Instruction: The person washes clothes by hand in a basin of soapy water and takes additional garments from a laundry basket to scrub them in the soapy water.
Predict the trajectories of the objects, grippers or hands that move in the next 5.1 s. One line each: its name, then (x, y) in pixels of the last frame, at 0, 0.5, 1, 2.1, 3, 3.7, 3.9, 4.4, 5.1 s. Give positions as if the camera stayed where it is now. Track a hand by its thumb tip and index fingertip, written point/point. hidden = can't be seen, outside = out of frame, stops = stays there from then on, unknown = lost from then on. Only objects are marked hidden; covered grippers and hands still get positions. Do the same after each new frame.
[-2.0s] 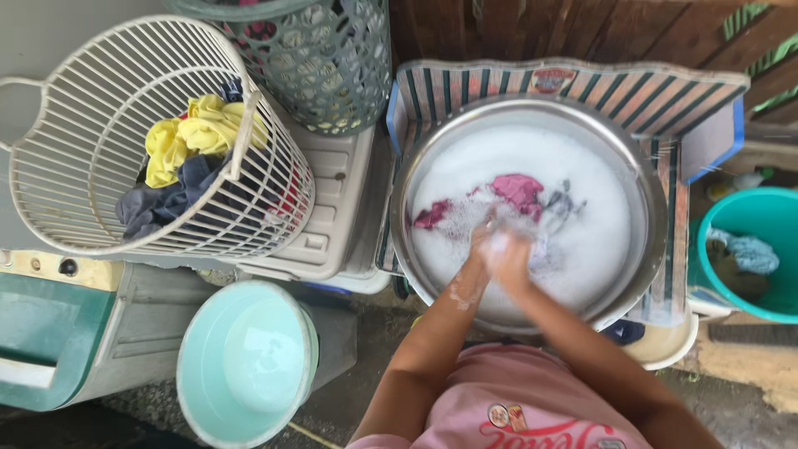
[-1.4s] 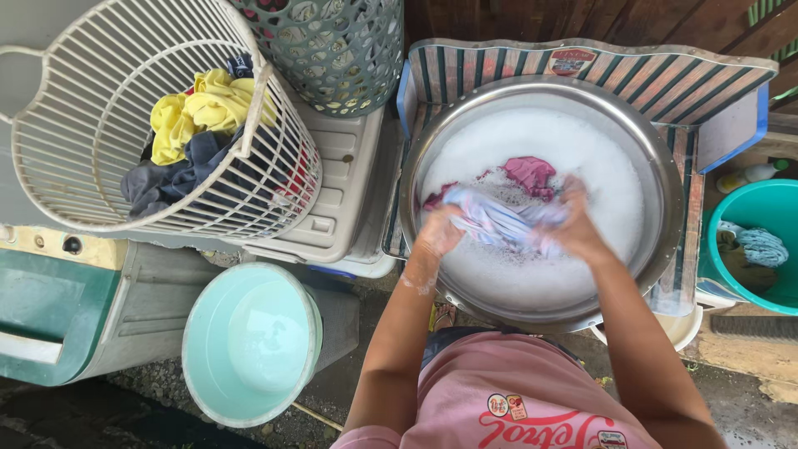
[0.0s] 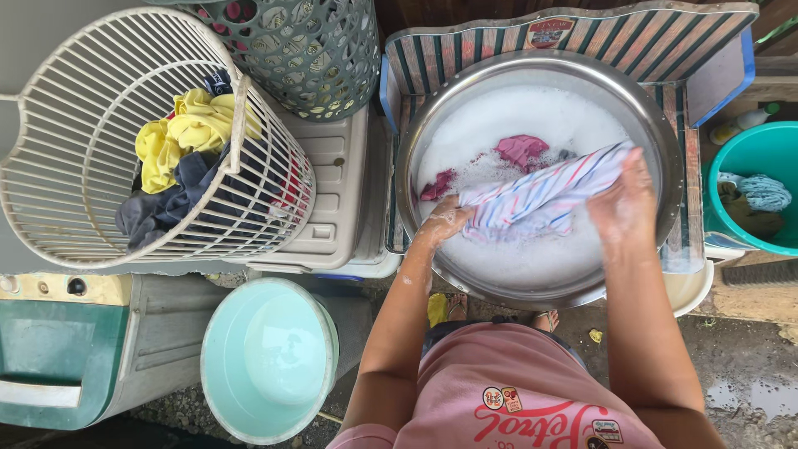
white garment with red and blue stripes: (539, 196) (491, 191) (509, 229) (543, 205) (507, 191) (522, 207) (511, 201) (497, 200) (516, 224)
left hand: (476, 210)/(476, 202) (435, 178)/(463, 166) (515, 208)/(530, 211) (533, 180)/(546, 184) (450, 169)/(466, 158) (517, 199)/(533, 184) (485, 199)/(503, 172) (458, 181)/(483, 157) (500, 195)/(529, 186)
right hand: (621, 164)/(609, 157) (511, 217)/(513, 200) (488, 225)/(493, 221) (542, 179)/(551, 169) (562, 159)/(557, 156) (544, 171)/(536, 172) (560, 147)/(566, 137) (572, 192)/(569, 177) (536, 204)/(544, 200)

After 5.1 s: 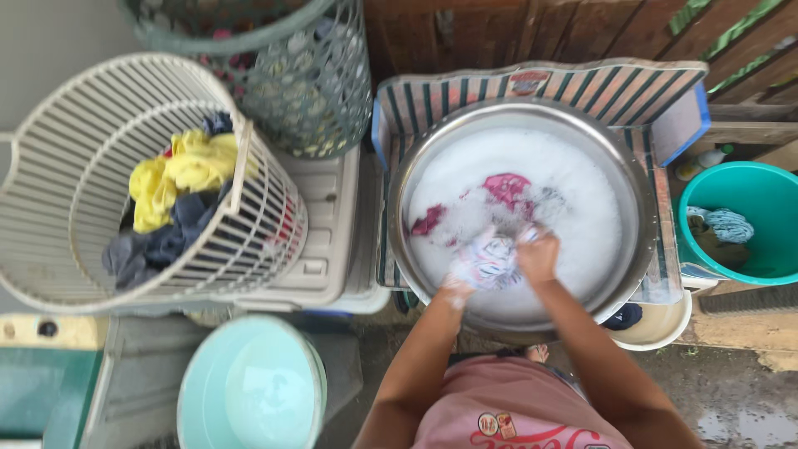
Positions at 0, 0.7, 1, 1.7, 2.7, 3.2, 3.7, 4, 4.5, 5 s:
white garment with red and blue stripes: (496, 257) (465, 215) (486, 251) (504, 223) (478, 233) (471, 233) (472, 205) (490, 228) (500, 227) (494, 219)
left hand: (479, 231)/(506, 221) (422, 202)/(457, 190) (484, 224)/(510, 223) (478, 196)/(521, 196) (443, 212)/(467, 213) (471, 215)/(487, 215) (437, 189)/(453, 189) (483, 208)/(493, 209) (491, 225)/(495, 225) (520, 243)/(485, 211)
right hand: (514, 236)/(521, 233) (507, 244)/(513, 230) (481, 247)/(485, 232) (509, 250)/(517, 214) (539, 212)/(536, 196) (496, 241)/(495, 218) (493, 216)/(489, 199) (492, 207)/(503, 192) (534, 194)/(529, 186) (526, 200)/(523, 205)

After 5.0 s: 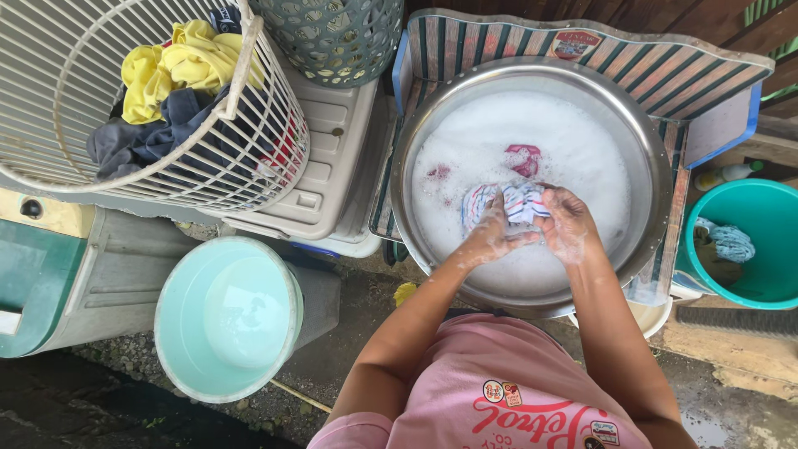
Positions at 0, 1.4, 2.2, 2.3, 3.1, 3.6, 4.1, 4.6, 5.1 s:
white garment with red and blue stripes: (511, 205) (487, 229) (494, 204) (496, 185) (511, 211) (507, 223) (505, 228) (481, 209) (491, 192)
left hand: (531, 234)/(502, 194) (491, 197)/(501, 194) (457, 190)/(474, 161) (423, 150)/(451, 142) (457, 168)/(499, 181) (487, 190)/(511, 190) (491, 201)/(510, 208) (475, 234)/(469, 217) (427, 170)/(440, 162)
right hand: (550, 191)/(546, 196) (515, 207)/(523, 206) (513, 232)/(525, 213) (527, 213)/(539, 197) (557, 205)/(577, 195) (495, 231)/(508, 207) (514, 219)/(533, 206) (512, 232)/(513, 214) (525, 213)/(524, 193)

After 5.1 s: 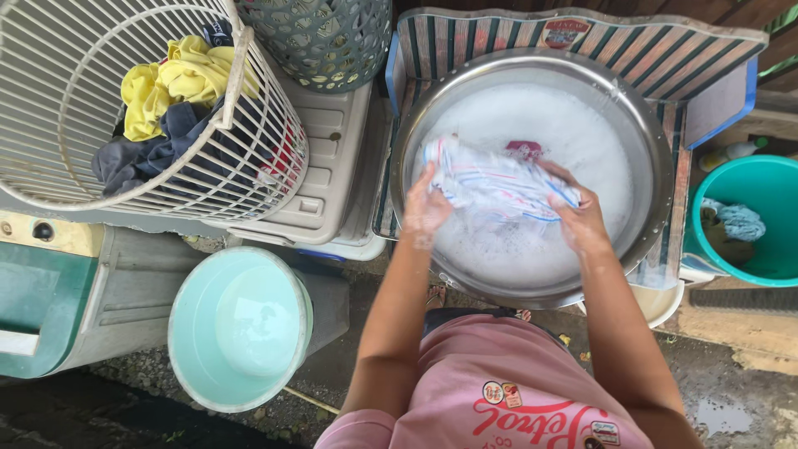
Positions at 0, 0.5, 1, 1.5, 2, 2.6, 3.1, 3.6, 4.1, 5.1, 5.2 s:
white garment with red and blue stripes: (496, 185) (488, 225) (532, 199) (497, 210) (539, 164) (476, 201) (507, 238) (508, 194) (527, 214) (535, 190) (533, 193)
left hand: (432, 167)/(444, 159) (509, 186)/(519, 178) (525, 218)/(548, 195) (477, 179)/(478, 159) (490, 211)/(482, 178) (454, 167)/(475, 163) (509, 193)/(523, 194) (473, 171)/(496, 170) (512, 182)/(523, 176) (529, 200)/(546, 179) (530, 202)/(540, 190)
right hand: (532, 203)/(529, 184) (485, 216)/(488, 210) (532, 197)/(526, 196) (501, 206)/(494, 201) (576, 158)/(617, 118) (490, 239)/(504, 227) (524, 185)/(538, 180) (527, 211)/(548, 207) (533, 180)/(544, 172) (503, 171)/(499, 168) (496, 179)/(493, 176)

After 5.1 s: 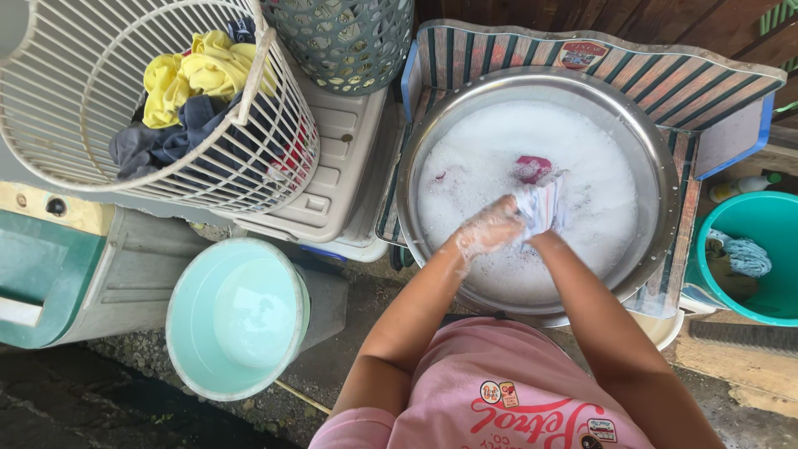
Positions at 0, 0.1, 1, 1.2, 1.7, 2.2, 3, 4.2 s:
white garment with red and blue stripes: (537, 210) (535, 213) (493, 198) (496, 210) (479, 200) (517, 240) (524, 237) (508, 203)
left hand: (530, 220)/(548, 201) (531, 221)/(542, 211) (459, 176)/(480, 168) (458, 170)/(488, 167) (421, 160)/(431, 158) (509, 215)/(525, 217) (502, 202)/(515, 199) (497, 170)/(501, 168)
right hand: (507, 188)/(504, 185) (500, 196)/(497, 192) (494, 234)/(501, 219) (547, 216)/(565, 195) (515, 244)/(519, 236) (524, 217)/(534, 205) (520, 234)/(519, 214) (542, 226)/(547, 204)

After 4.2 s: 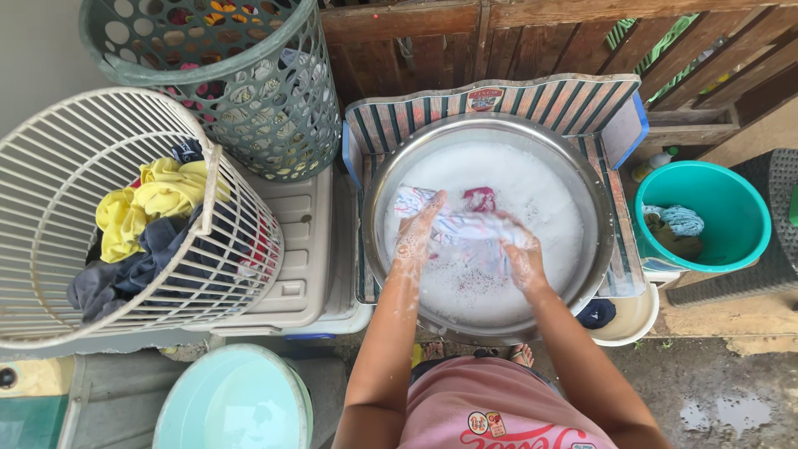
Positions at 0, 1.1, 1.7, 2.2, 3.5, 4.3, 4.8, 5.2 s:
white garment with red and blue stripes: (464, 226) (467, 230) (490, 252) (481, 221) (504, 224) (471, 247) (484, 254) (464, 223)
left hand: (445, 200)/(448, 198) (461, 221)/(469, 202) (466, 233)/(487, 231) (489, 213)/(486, 203) (456, 232)/(451, 213) (487, 220)/(480, 215) (481, 212)/(486, 203) (438, 185)/(444, 183)
right hand: (498, 237)/(496, 217) (475, 270)/(487, 240) (495, 234)/(511, 215) (482, 243)/(501, 215) (565, 209)/(558, 188) (461, 243)/(470, 241) (492, 212)/(484, 196) (478, 228)/(482, 209)

